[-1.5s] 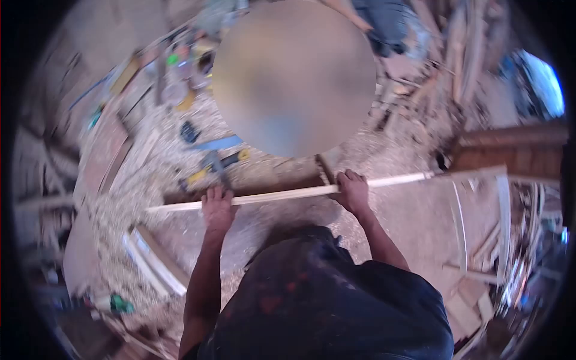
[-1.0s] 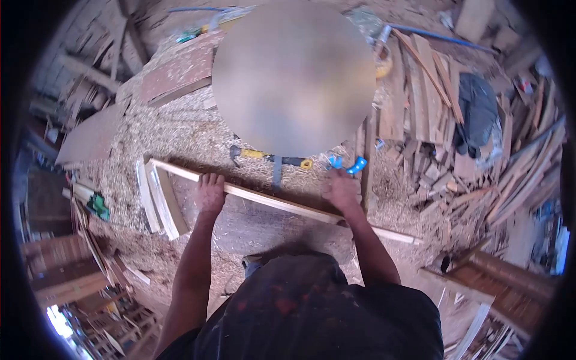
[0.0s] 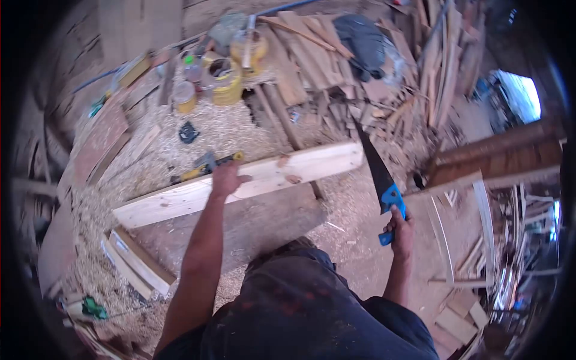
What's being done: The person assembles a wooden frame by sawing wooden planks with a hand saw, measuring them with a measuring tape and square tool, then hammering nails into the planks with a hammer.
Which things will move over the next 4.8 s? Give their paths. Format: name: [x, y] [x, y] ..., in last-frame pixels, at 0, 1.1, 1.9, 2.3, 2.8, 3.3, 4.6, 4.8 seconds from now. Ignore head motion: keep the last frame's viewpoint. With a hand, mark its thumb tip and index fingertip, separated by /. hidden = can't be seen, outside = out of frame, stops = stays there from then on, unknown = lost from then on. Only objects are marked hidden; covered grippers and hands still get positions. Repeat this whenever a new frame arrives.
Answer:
long pine plank: [243, 180] [282, 176] [273, 171] [271, 171] [270, 170] [273, 170] [237, 186] [236, 187]
hand saw with blue handle: [382, 180] [438, 153] [384, 104] [383, 135] [381, 135] [389, 122] [392, 248] [387, 266]
left hand: [250, 180]/[239, 166] [308, 159]/[294, 148] [305, 161]/[292, 148] [307, 161]/[292, 148] [311, 162]/[294, 149] [311, 163]/[294, 151] [210, 161]/[202, 186] [208, 162]/[206, 176]
right hand: [393, 208]/[391, 211] [393, 194]/[391, 187] [370, 166]/[366, 164] [386, 190]/[381, 188] [383, 189]/[379, 190] [383, 178]/[377, 181] [400, 266]/[395, 275] [392, 279]/[386, 288]

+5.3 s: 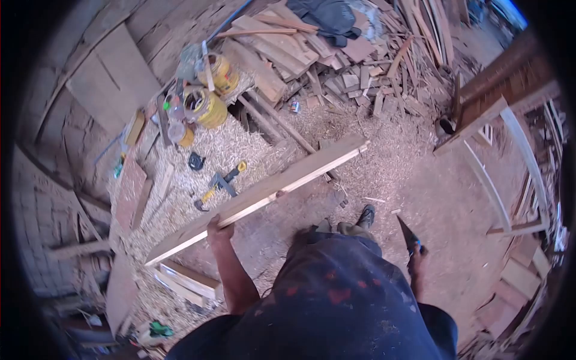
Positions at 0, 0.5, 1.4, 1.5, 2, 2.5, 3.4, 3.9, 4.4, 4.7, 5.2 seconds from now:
long pine plank: [252, 198] [158, 185] [243, 191] [238, 195] [235, 194] [240, 195] [246, 191] stops
hand saw with blue handle: [410, 238] [419, 227] [422, 233] [422, 221] [332, 150] [340, 161] [351, 177] [351, 179] [342, 179] [360, 171] [345, 169]
left hand: [212, 213]/[214, 211] [67, 187]/[71, 177] [225, 206]/[225, 195] [219, 211]/[220, 201] [217, 210]/[215, 198] [313, 155]/[306, 144] stops
right hand: [417, 242]/[412, 250] [426, 233]/[421, 239] [427, 243]/[425, 246] [426, 235]/[424, 235] [348, 171]/[352, 165] [354, 174]/[355, 169] [371, 194]/[368, 190] [375, 201]/[371, 194] [371, 198]/[368, 194] [380, 194]/[377, 188] [365, 188]/[363, 183]

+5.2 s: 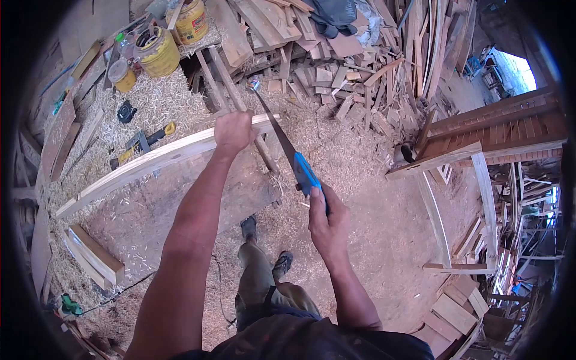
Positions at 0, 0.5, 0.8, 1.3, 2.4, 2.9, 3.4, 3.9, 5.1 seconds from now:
hand saw with blue handle: [292, 155] [293, 156] [292, 157] [297, 157] [287, 152] [285, 151] [278, 123] [278, 119] [292, 166]
left hand: [256, 130]/[247, 123] [257, 130]/[247, 124] [257, 131]/[249, 124] [257, 125]/[252, 115] [267, 119]/[255, 120] [264, 116]/[253, 118] [265, 117]/[254, 117] [264, 118]/[253, 116] [251, 130]/[241, 121]
right hand: [315, 188]/[313, 181] [314, 189]/[312, 182] [315, 191]/[314, 183] [326, 193]/[320, 189] [316, 191]/[312, 183] [308, 188]/[304, 184] [297, 156]/[295, 153] [295, 146]/[293, 146] [309, 195]/[309, 192]

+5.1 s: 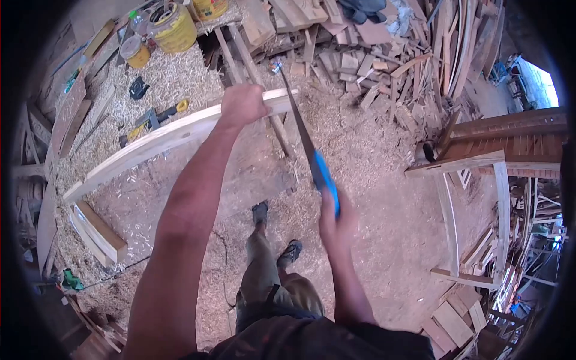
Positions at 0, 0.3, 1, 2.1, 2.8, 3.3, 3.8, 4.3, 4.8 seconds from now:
long pine plank: [169, 135] [167, 139] [167, 136] [142, 167] [128, 169] [170, 181] [275, 203] [132, 176] [56, 230]
hand saw with blue handle: [311, 153] [311, 153] [313, 161] [175, 98] [181, 96] stops
short wooden block with slot: [100, 230] [100, 230] [100, 230] [100, 230] [100, 230] [105, 232] [138, 223] stops
left hand: [268, 111]/[258, 100] [267, 110]/[258, 101] [267, 111]/[257, 103] [276, 124]/[275, 126] [125, 236]/[112, 242] [125, 236]/[121, 253] [230, 228]/[228, 225] [114, 244]/[128, 216] [115, 297]/[108, 261]
right hand: [327, 188]/[327, 184] [326, 187]/[326, 184] [322, 200]/[324, 193] [191, 122]/[178, 105] [187, 181]/[162, 142] [267, 212]/[240, 171] [397, 262]/[386, 216] [337, 269]/[333, 214] [213, 316]/[164, 264]

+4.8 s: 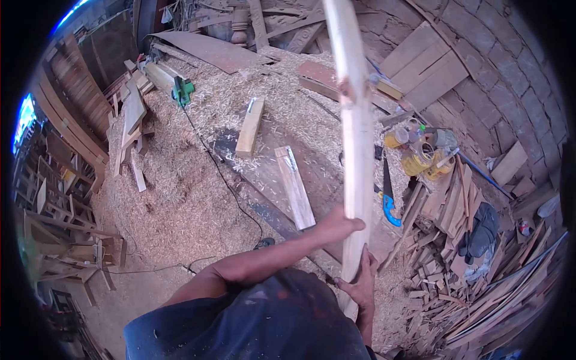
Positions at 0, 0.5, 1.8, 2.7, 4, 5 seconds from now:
long pine plank: [358, 153] [221, 90] [306, 125] [334, 136] [376, 151] [360, 145]
short wooden block with slot: [294, 187] [294, 187] [342, 236] [333, 246] stops
left hand: [364, 226]/[362, 210] [235, 132]/[236, 122] [236, 126]/[231, 119] [316, 83]/[316, 66] [386, 1]/outside [336, 118]/[337, 109]
right hand: [333, 284]/[365, 246] [269, 198]/[297, 173] [325, 243]/[349, 250] [330, 179]/[355, 166] [346, 197]/[378, 181] [379, 204]/[402, 191]

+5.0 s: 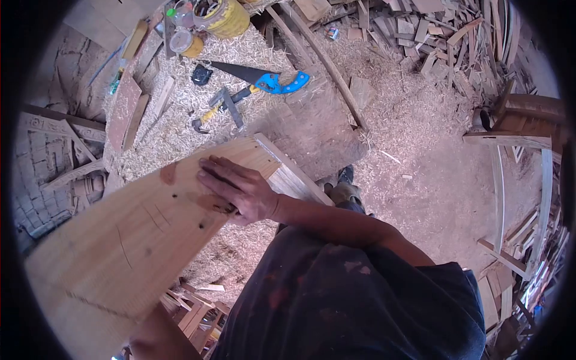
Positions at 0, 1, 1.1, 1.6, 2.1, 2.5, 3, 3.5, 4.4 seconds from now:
long pine plank: [148, 229] [166, 271] [164, 272] [155, 279] [161, 256] [163, 222] [166, 211] [221, 172] [211, 181]
claw hammer with yellow and black handle: [224, 104] [224, 104] [221, 107] [219, 113] [221, 108] [292, 149] [287, 156] [327, 136] [427, 150]
short wooden block with slot: [292, 177] [292, 177] [292, 177] [292, 177] [292, 177] [290, 195] [262, 200] [342, 153] [319, 163]
left hand: [134, 221]/[126, 211] [205, 246]/[201, 237] [205, 247]/[202, 238] [204, 255]/[203, 246] [183, 265]/[184, 256] [141, 278]/[141, 270] [119, 268]/[116, 259] [168, 220]/[173, 219] [255, 126]/[254, 135]
right hand: [217, 215]/[203, 172] [239, 104]/[233, 95] [242, 103]/[236, 93] [237, 112]/[235, 103] [246, 137]/[253, 132] [285, 175]/[285, 169] [280, 179]/[281, 171] [318, 154]/[320, 160] [426, 152]/[424, 156]

